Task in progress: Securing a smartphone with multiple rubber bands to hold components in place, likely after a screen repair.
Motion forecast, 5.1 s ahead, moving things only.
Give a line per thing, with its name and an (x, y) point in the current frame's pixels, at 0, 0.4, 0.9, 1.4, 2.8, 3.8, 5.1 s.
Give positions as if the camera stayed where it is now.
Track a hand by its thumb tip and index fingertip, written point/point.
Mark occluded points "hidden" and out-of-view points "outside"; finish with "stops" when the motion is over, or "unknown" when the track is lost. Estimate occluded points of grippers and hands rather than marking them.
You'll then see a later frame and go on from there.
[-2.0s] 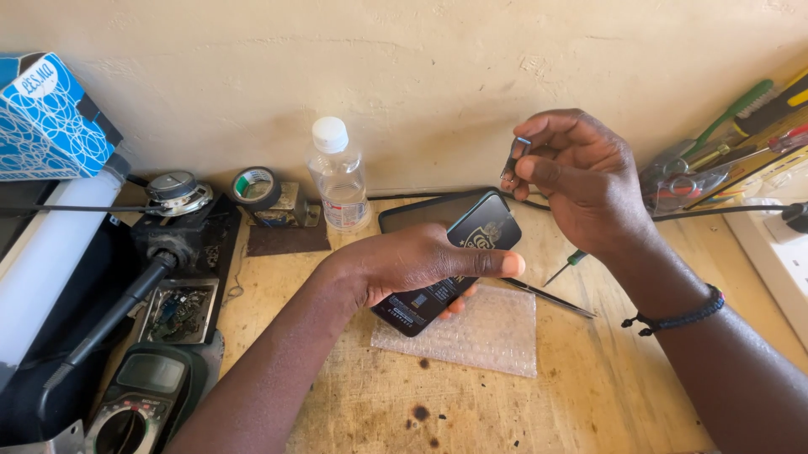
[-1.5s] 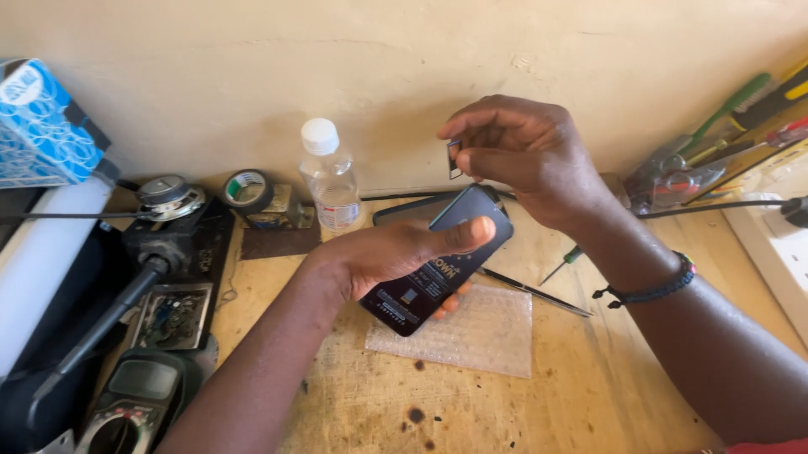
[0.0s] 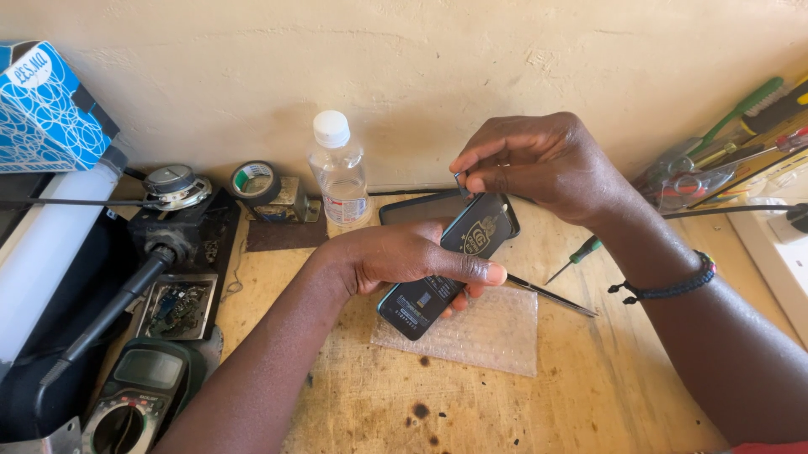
black smartphone with printed screen film: (446, 265) (446, 265) (445, 266) (444, 266) (425, 205) (468, 302) (458, 323)
left hand: (495, 283)/(484, 274) (498, 283)/(486, 274) (497, 280)/(487, 271) (496, 288)/(488, 273) (470, 189)/(464, 186) (474, 236)/(477, 236) (422, 269)/(429, 276)
right hand: (469, 185)/(459, 166) (470, 182)/(460, 167) (470, 190)/(457, 186) (490, 204)/(470, 202) (496, 227)/(480, 224) (493, 292)/(470, 279) (521, 193)/(516, 192)

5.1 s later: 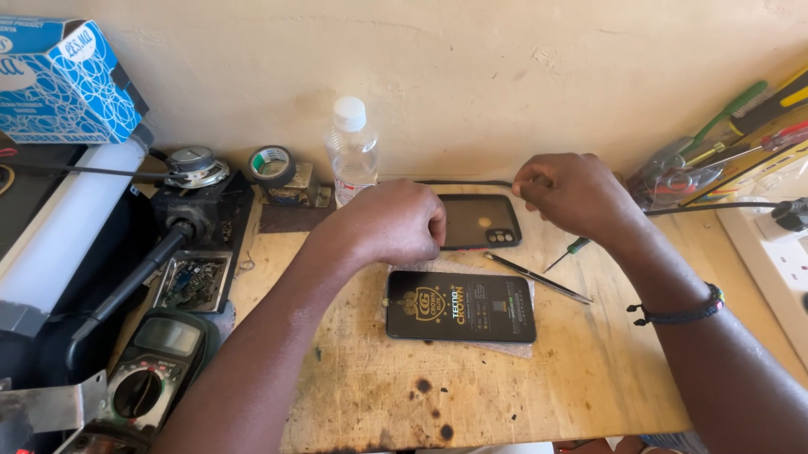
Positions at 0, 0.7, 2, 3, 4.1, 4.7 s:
blue patterned cardboard box: (66, 86) (66, 86) (66, 86) (64, 83) (491, 114) (491, 150)
left hand: (427, 250)/(434, 258) (428, 226)/(430, 239) (442, 178)/(404, 213) (88, 60)/(100, 51) (442, 199)/(475, 231) (515, 232)/(480, 93)
right hand: (521, 183)/(517, 183) (520, 184)/(511, 183) (438, 127)/(436, 129) (450, 128)/(449, 136) (506, 147)/(487, 119) (477, 175)/(479, 111)

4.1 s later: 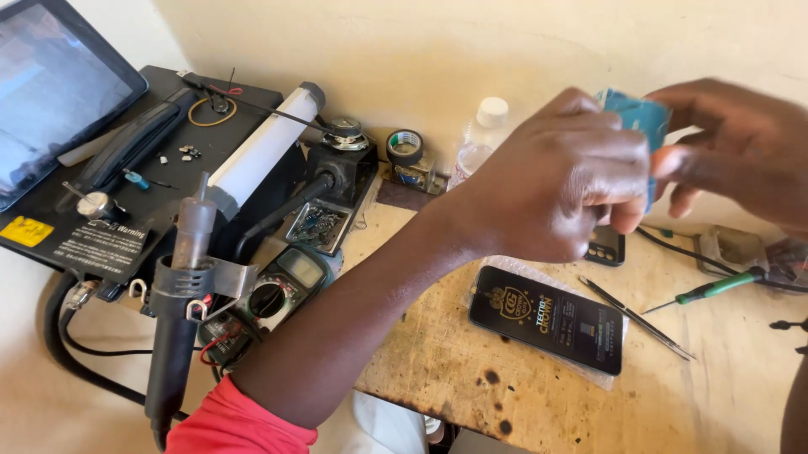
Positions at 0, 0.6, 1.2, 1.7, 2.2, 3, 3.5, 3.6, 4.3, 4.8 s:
blue patterned cardboard box: (625, 141) (614, 177) (602, 192) (586, 205) (585, 205) (591, 203) stops
small bunch of yellow rubber bands: hidden hidden hidden hidden hidden hidden (631, 179) (632, 178) (631, 178) (645, 160)
left hand: (585, 190)/(618, 221) (638, 249)/(645, 105) (618, 251)/(653, 134) (593, 251)/(628, 183) (600, 249)/(646, 154) (620, 240)/(630, 118) (618, 242)/(622, 152) (619, 241)/(621, 152) (619, 245)/(614, 146) (622, 248)/(609, 187)
right hand: (650, 166)/(633, 137) (615, 183)/(629, 126) (641, 179)/(641, 126) (662, 182)/(692, 190) (618, 197)/(627, 208) (629, 161)/(632, 173) (665, 156)/(645, 158) (658, 153)/(644, 153) (664, 155)/(648, 161) (677, 132)/(673, 126)

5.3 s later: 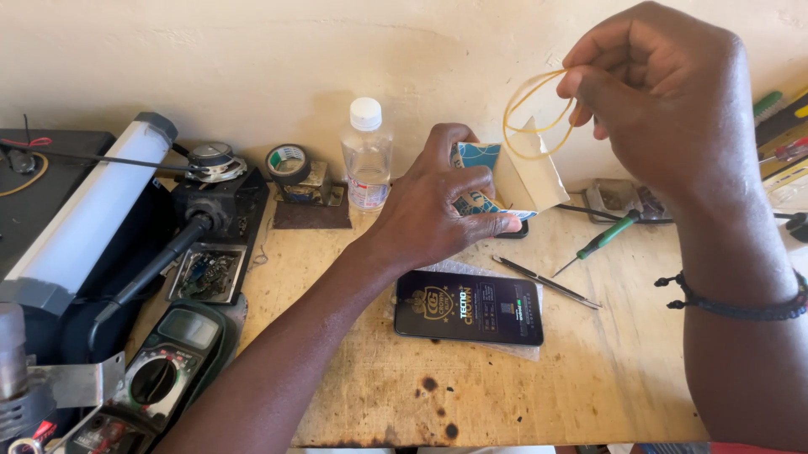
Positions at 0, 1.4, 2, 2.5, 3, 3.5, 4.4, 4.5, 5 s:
blue patterned cardboard box: (495, 183) (476, 163) (477, 195) (478, 197) (479, 187) (478, 174) (487, 170) (489, 171) (494, 178)
small bunch of yellow rubber bands: (539, 116) (475, 277) stops
left hand: (518, 228)/(487, 207) (506, 196)/(481, 96) (504, 232)/(505, 132) (511, 233)/(501, 133) (513, 222)/(497, 112) (514, 214)/(482, 116) (512, 216)/(481, 118) (513, 214)/(482, 117) (512, 221)/(492, 133)
right hand: (575, 79)/(575, 78) (533, 178)/(510, 154) (517, 201)/(519, 212) (522, 198)/(522, 215) (509, 191)/(504, 195) (519, 159)/(528, 164) (504, 122)/(512, 129) (513, 118)/(521, 121) (517, 121)/(517, 129)

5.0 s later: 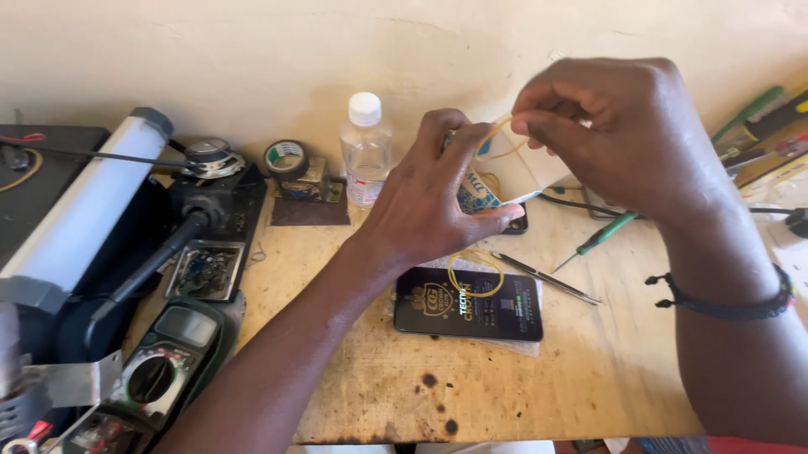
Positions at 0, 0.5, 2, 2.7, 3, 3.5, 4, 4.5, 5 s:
black smartphone with printed screen film: (468, 304) (468, 304) (468, 304) (468, 304) (468, 304) (468, 304) (468, 304) (463, 282) (446, 264)
blue patterned cardboard box: (495, 174) (481, 132) (58, 41) (75, 74) stops
small bunch of yellow rubber bands: (476, 274) (476, 274) (476, 274) (476, 274) (476, 274) (479, 257) (448, 239) (447, 218) hidden
single yellow rubber band: (501, 137) (602, 42) (412, 212) (451, 181) (519, 159) hidden hidden hidden hidden
left hand: (512, 217)/(492, 128) (514, 182)/(467, 88) (94, 53)/outside (284, 27)/(289, 28) (499, 236)/(497, 238) (468, 255)/(456, 272) (429, 235)/(425, 244) (429, 210)/(438, 239) (467, 271)/(482, 259)
right hand: (518, 116)/(518, 124) (625, 33)/(620, 33) (435, 191)/(419, 203) (484, 160)/(462, 169) (524, 144)/(502, 152) (501, 199)/(478, 207) (490, 361)/(479, 267) (506, 298)/(474, 243) (492, 260)/(459, 220)

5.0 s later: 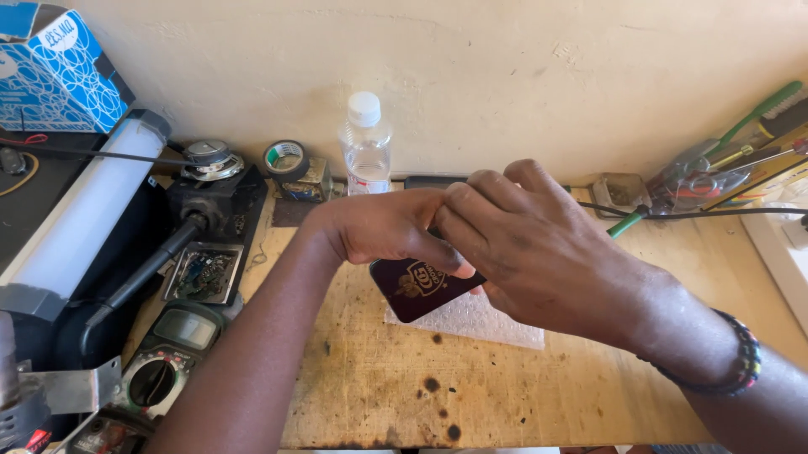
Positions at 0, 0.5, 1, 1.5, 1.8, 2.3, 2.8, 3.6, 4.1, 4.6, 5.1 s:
black smartphone with printed screen film: (444, 266) (451, 235) (451, 223) (443, 216) (431, 202) (431, 206) (431, 215) (423, 191) (449, 231) (453, 250) (449, 198)
single yellow rubber band: hidden (490, 143) (512, 125) (518, 154) (520, 168) (524, 187) (524, 139) (480, 152) (480, 175) (479, 181) (474, 137)
left hand: (465, 273)/(481, 262) (477, 244)/(503, 237) (494, 198)/(509, 215) (492, 188)/(498, 203) (481, 160)/(488, 183) (482, 172)/(492, 185) (479, 187)/(485, 207) (467, 153)/(470, 168) (503, 202)/(522, 207) (511, 210)/(514, 240) (473, 143)/(504, 157)
right hand: (491, 262)/(457, 221) (509, 150)/(511, 133) (540, 137)/(518, 88) (517, 157)/(509, 139) (497, 197)/(482, 197) (522, 145)/(529, 141) (521, 137)/(550, 108) (566, 191)/(544, 217) (527, 193)/(516, 208) (508, 175)/(509, 200) (559, 181)/(545, 198)

